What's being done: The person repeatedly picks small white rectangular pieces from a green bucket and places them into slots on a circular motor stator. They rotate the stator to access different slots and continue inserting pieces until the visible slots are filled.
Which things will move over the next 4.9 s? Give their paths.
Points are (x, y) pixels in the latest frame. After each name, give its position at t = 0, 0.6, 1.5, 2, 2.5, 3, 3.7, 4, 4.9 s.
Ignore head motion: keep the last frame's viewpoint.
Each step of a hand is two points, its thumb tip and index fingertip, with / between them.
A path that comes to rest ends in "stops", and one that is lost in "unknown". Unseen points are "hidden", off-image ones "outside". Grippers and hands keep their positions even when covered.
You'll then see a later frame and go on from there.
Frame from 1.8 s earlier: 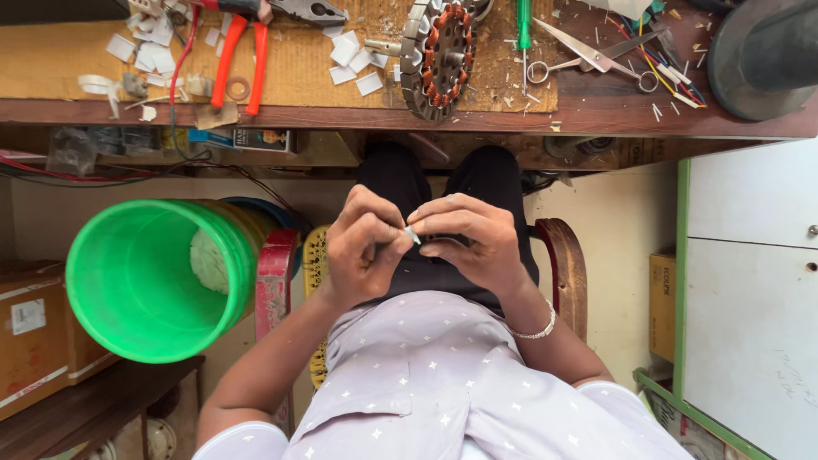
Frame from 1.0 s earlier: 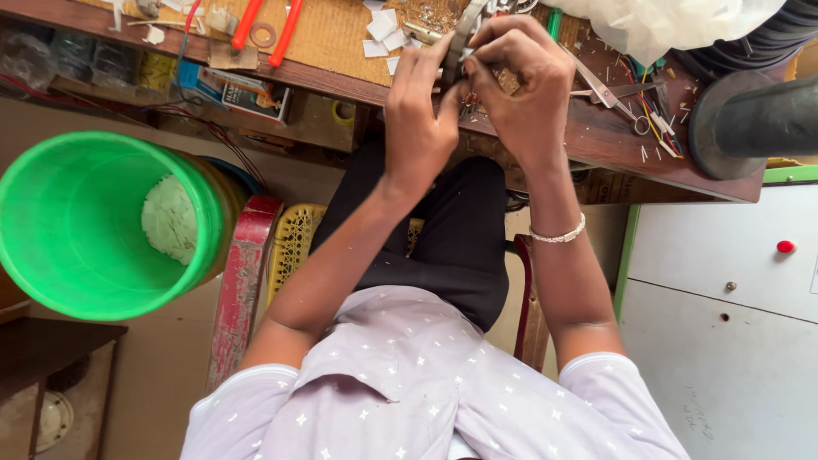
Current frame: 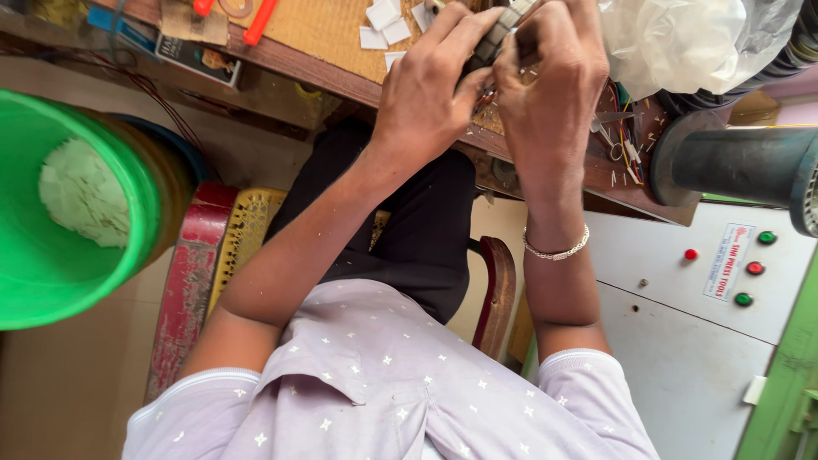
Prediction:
circular motor stator with copper windings: (496, 38) (502, 52) hidden hidden (498, 74) (518, 49) (518, 49) (510, 21) (496, 28)
small white insulation paper piece: hidden hidden hidden hidden hidden (487, 140) (534, 167) (519, 32) (514, 14)
left hand: (486, 68)/(498, 3) (499, 64)/(481, 46) unknown
right hand: (512, 41)/(526, 39) (526, 44)/(551, 53) unknown

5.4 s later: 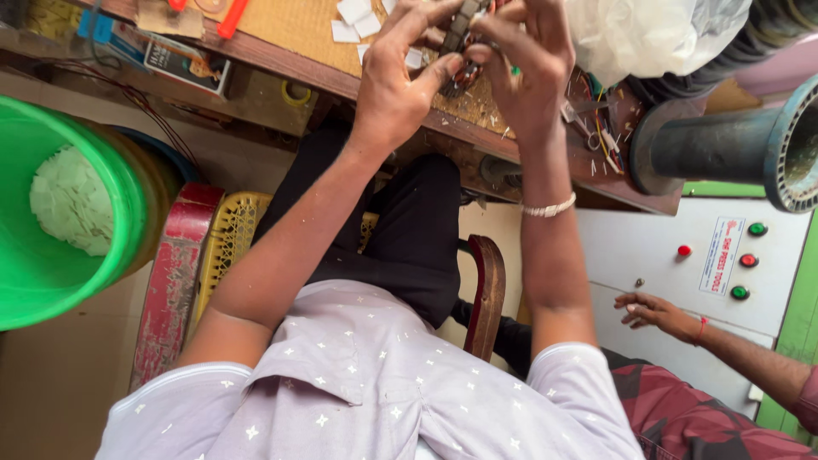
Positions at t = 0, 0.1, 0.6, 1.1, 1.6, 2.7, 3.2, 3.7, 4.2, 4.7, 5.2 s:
circular motor stator with copper windings: (463, 38) (464, 38) (467, 43) (467, 39) (478, 21) (498, 32) (495, 41) (497, 32) (490, 30) (496, 30) (500, 45)
left hand: (461, 60)/(461, 5) (461, 65)/(462, 3) (463, 68)/(470, 9) (461, 70)/(469, 6) (484, 39)/(461, 7) (493, 26)/(477, 3) (479, 42)/(466, 23) (480, 61)/outside (474, 67)/(465, 17) (488, 71)/outside (496, 84)/outside
right hand: (469, 37)/(480, 16) (470, 44)/(476, 25) (480, 45)/(485, 29) (479, 35)/(485, 26) (504, 58)/(496, 56) (501, 91)/(495, 94) (495, 94)/(495, 96) (512, 86)/(501, 88) (487, 49)/(493, 33) (489, 46)/(507, 27) (499, 45)/(513, 38)

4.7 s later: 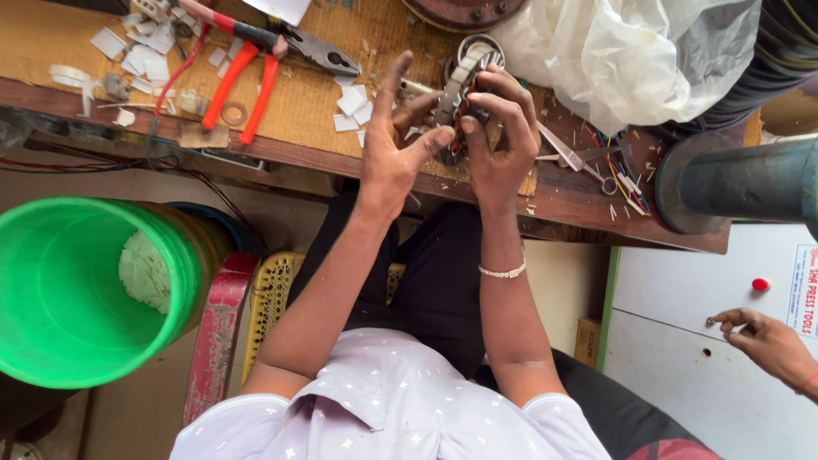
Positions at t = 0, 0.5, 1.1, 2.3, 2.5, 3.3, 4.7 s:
circular motor stator with copper windings: (463, 100) (469, 111) (470, 107) (477, 95) (477, 113) (465, 114) hidden
left hand: (457, 138)/(406, 55) (467, 147)/(418, 71) (467, 143)/(407, 67) (464, 139)/(394, 54) (457, 151)/(395, 68) (442, 128)/(445, 109) (134, 237)/(95, 236)
right hand: (457, 115)/(471, 97) (467, 113)/(478, 105) (473, 113)/(477, 107) (470, 162)/(474, 115) (473, 170)/(469, 124) (417, 174)/(488, 76) (505, 155)/(564, 117)

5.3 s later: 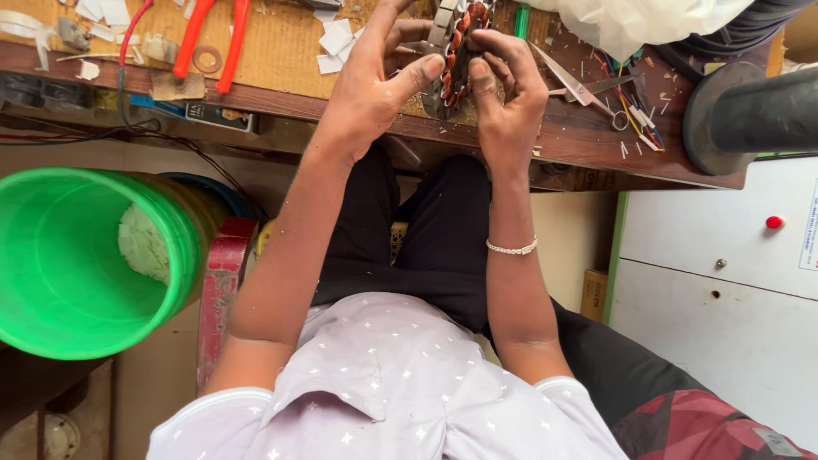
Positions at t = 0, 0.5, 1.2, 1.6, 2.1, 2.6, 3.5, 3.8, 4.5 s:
circular motor stator with copper windings: (455, 54) (453, 66) (465, 40) (455, 56) (476, 55) (473, 56) (457, 65) stops
small white insulation paper piece: hidden hidden (368, 82) (368, 82) (368, 82) (368, 82) (356, 152) (392, 180) (405, 215)
folded white paper scrap: hidden hidden hidden (444, 32) (429, 12) hidden hidden hidden hidden
left hand: (446, 59)/outside (454, 91)/outside (458, 91)/outside (437, 54)/(442, 21) (423, 12)/outside unknown
right hand: (472, 62)/(480, 31) (461, 37)/(473, 32) (473, 99)/(469, 31) (420, 128)/(466, 46) (433, 118)/(481, 52) (434, 114)/(478, 55) (437, 156)/(430, 136) (397, 194)/(398, 178) (408, 231)/(414, 213)

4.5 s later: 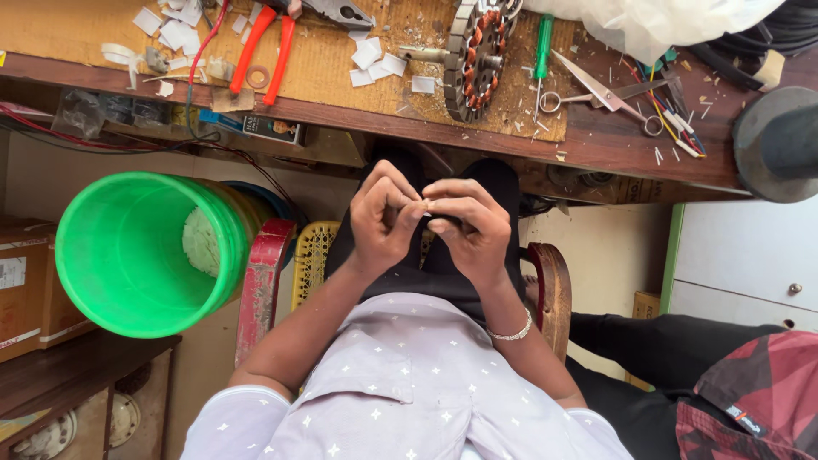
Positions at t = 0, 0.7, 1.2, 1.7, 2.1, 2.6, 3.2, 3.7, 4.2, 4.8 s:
circular motor stator with copper windings: (477, 59) (473, 52) (472, 70) (467, 81) (467, 76) (460, 60) (463, 52) (466, 45) (467, 61) (481, 62)
small white insulation paper piece: (426, 207) (478, 28) hidden hidden hidden (478, 28) hidden hidden hidden hidden
small white insulation paper piece: (360, 77) (360, 77) (360, 77) (360, 77) (360, 77) (360, 77) (360, 77) (360, 77) (360, 77) (349, 124)
left hand: (426, 205)/(409, 213) (473, 66)/(446, 3) (470, 80)/(451, 29) (466, 82)/(455, 54) (465, 87)/(449, 48) (467, 90)/(443, 35) (466, 98)/(443, 34) (464, 34)/(439, 40) (362, 74)/(345, 65) (345, 127)/(339, 122)
right hand: (426, 218)/(431, 201) (482, 25)/(485, 17) (481, 33)/(494, 29) (489, 52)/(512, 51) (482, 56)/(491, 50) (466, 51)/(467, 37) (469, 55)/(470, 41) (495, 67)/(486, 55) (501, 58)/(486, 51) (512, 58)/(501, 52)

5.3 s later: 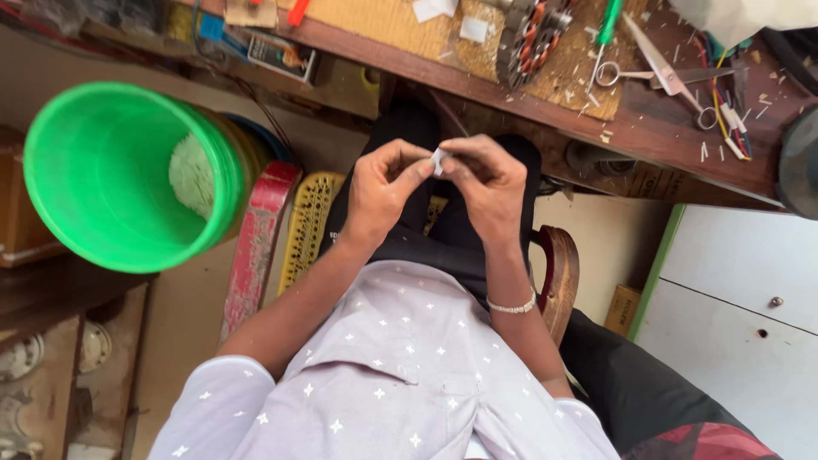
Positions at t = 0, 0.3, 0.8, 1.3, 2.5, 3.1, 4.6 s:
circular motor stator with copper windings: (530, 36) (530, 36) (530, 36) (527, 34) (551, 10) (552, 15) (556, 21)
small white insulation paper piece: (438, 161) (434, 197) (479, 192) (541, 52) hidden hidden hidden
small white insulation paper piece: (427, 9) (427, 9) (427, 9) (427, 9) (427, 9) (427, 9) (459, 176)
left hand: (430, 163)/(433, 162) (432, 218)/(430, 198) (485, 182)/(456, 192) (535, 72)/(514, 2) outside outside (453, 188)/(449, 178)
right hand: (443, 160)/(446, 145) (434, 197)/(434, 192) (472, 196)/(486, 185) (558, 46)/(556, 50) (544, 55)/(579, 6) (560, 47)/(559, 19) (467, 174)/(467, 164)

